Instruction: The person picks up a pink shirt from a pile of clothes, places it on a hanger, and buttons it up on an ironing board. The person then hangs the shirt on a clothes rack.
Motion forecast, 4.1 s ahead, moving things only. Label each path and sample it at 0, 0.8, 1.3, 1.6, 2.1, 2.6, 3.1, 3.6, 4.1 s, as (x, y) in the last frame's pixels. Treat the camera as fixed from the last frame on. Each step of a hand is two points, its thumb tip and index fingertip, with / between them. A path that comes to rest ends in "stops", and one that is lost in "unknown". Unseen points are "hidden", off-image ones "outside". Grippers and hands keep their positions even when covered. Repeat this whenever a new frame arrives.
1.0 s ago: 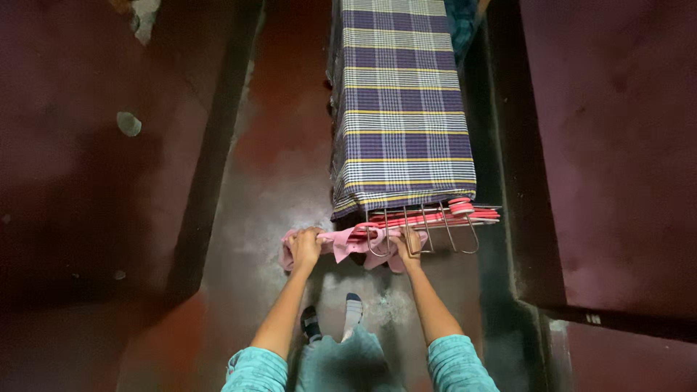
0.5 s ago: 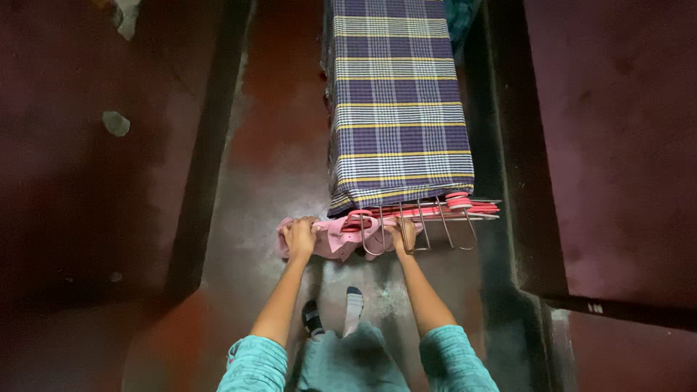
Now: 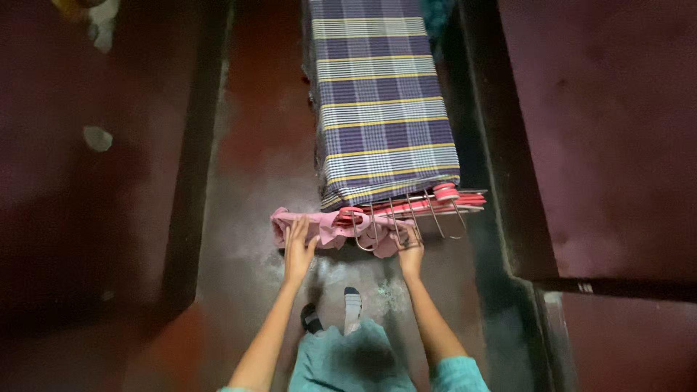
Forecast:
pink shirt on a hanger: (342, 230) (312, 184) (312, 184) (312, 184) hidden hidden hidden hidden hidden
left hand: (317, 239)/(307, 218) (419, 226)/(425, 199) (486, 110)/(482, 78) (519, 44)/(513, 15) outside outside outside outside outside
right hand: (389, 234)/(399, 224) (459, 218)/(459, 212) (499, 100)/(509, 79) (532, 44)/(545, 24) outside outside outside outside outside

